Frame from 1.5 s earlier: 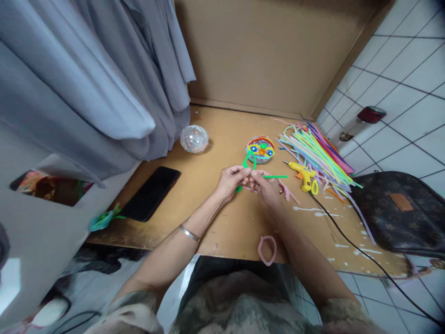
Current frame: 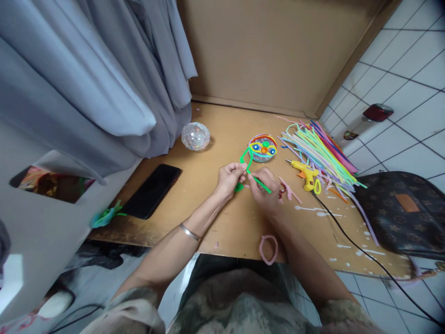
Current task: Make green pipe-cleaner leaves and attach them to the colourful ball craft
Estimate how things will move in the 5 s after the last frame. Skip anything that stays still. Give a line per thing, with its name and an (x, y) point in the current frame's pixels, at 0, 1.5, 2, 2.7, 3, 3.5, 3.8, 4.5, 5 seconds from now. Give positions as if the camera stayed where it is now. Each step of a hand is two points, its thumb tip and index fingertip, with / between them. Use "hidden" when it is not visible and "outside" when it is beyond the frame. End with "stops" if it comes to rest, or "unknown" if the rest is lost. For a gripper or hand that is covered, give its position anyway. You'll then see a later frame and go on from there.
green pipe-cleaner leaf loop: (247, 160) (259, 173) (261, 175) (263, 174) (264, 174) (263, 174) (263, 175) stops
left hand: (251, 162)/(243, 173) (253, 178)/(246, 186) (254, 180)/(248, 189) (259, 176)/(253, 186) (263, 184)/(257, 188) (257, 183)/(252, 191) (260, 180)/(256, 180) stops
right hand: (250, 176)/(248, 183) (255, 170)/(260, 162) (259, 167)/(262, 170) (262, 164)/(265, 168) (263, 163)/(266, 168) (261, 165)/(264, 168) (259, 167)/(262, 170) (271, 163)/(268, 155) (256, 172)/(254, 163)

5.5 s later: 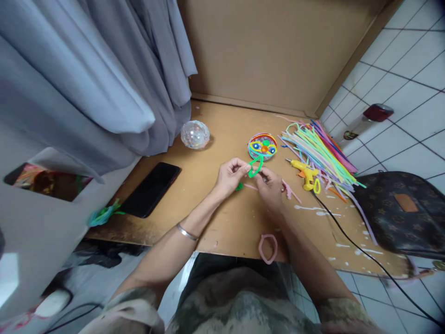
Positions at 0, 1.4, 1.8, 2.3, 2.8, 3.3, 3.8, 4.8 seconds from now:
green pipe-cleaner leaf loop: (255, 166) (249, 165) (250, 164) (252, 164) (248, 160) (248, 160) (246, 160) (253, 163)
left hand: (254, 166)/(246, 171) (247, 160)/(243, 170) (247, 160)/(245, 171) (253, 164)/(249, 173) (252, 163)/(245, 171) (254, 164)/(245, 174) (250, 160)/(242, 175) (256, 167)/(245, 179)

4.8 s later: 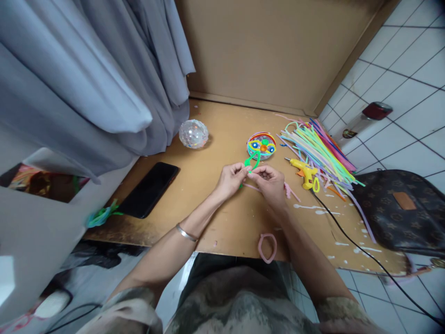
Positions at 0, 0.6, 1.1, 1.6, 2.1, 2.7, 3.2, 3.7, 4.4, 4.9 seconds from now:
green pipe-cleaner leaf loop: (252, 162) (254, 161) (249, 161) (250, 161) (249, 165) (249, 164) (243, 157) stops
left hand: (256, 166)/(244, 179) (254, 166)/(246, 179) (252, 166)/(242, 177) (253, 167)/(245, 176) (251, 166)/(243, 175) (256, 170)/(245, 176) (250, 162)/(239, 171) stops
right hand: (248, 173)/(252, 175) (250, 172)/(256, 174) (245, 171)/(250, 178) (247, 171)/(248, 180) (248, 174)/(253, 183) (250, 173)/(252, 182) (309, 156)/(301, 154) (327, 174)/(324, 175) (327, 176)/(327, 171) (322, 170)/(325, 168)

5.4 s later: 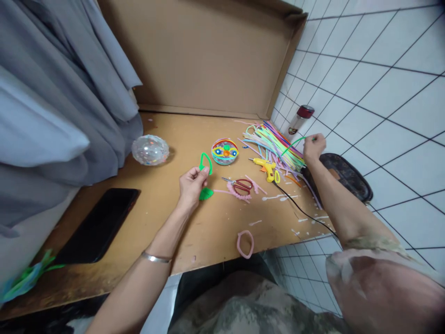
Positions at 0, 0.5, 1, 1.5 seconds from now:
green pipe-cleaner leaf loop: (206, 164) (198, 163) (195, 161) (205, 163)
long green pipe cleaner: hidden (245, 94) (258, 171) (232, 187)
left hand: (211, 168)/(205, 178) (204, 162)/(200, 175) (200, 160)/(197, 174) (209, 165)/(204, 178)

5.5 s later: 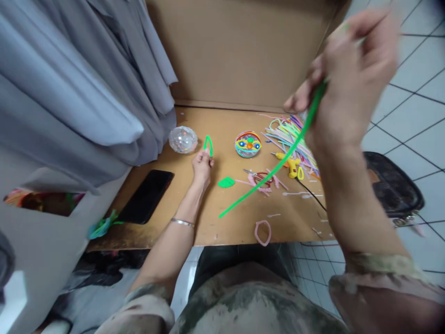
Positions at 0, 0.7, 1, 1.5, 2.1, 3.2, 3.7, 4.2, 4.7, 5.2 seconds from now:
green pipe-cleaner leaf loop: (208, 147) (218, 150) (220, 149) (226, 151) (231, 154) (228, 153) (228, 153) (231, 154) stops
long green pipe cleaner: (280, 165) (284, 212) (258, 199) (255, 202) (256, 203) (259, 203) (260, 205) (261, 203) (264, 205) (267, 209)
left hand: (212, 143)/(207, 158) (222, 148)/(219, 163) (224, 152)/(223, 161) (228, 154)/(227, 164) (234, 158)/(230, 165) stops
right hand: (296, 57)/(306, 68) (265, 175)/(266, 175) (230, 157)/(233, 160) (234, 158)/(235, 161) (233, 160)/(234, 163) (233, 162)/(232, 162) (232, 162)/(232, 162) (234, 162)/(233, 164) stops

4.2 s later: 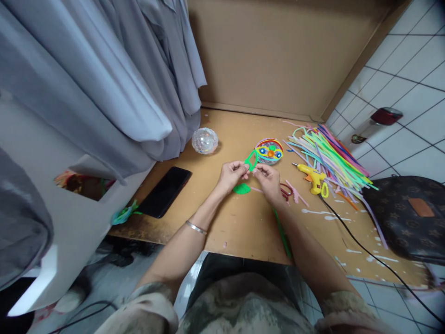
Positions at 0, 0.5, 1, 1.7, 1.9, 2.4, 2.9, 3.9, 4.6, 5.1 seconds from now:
long green pipe cleaner: (277, 218) (281, 221) (284, 226) (267, 172) (266, 172) stops

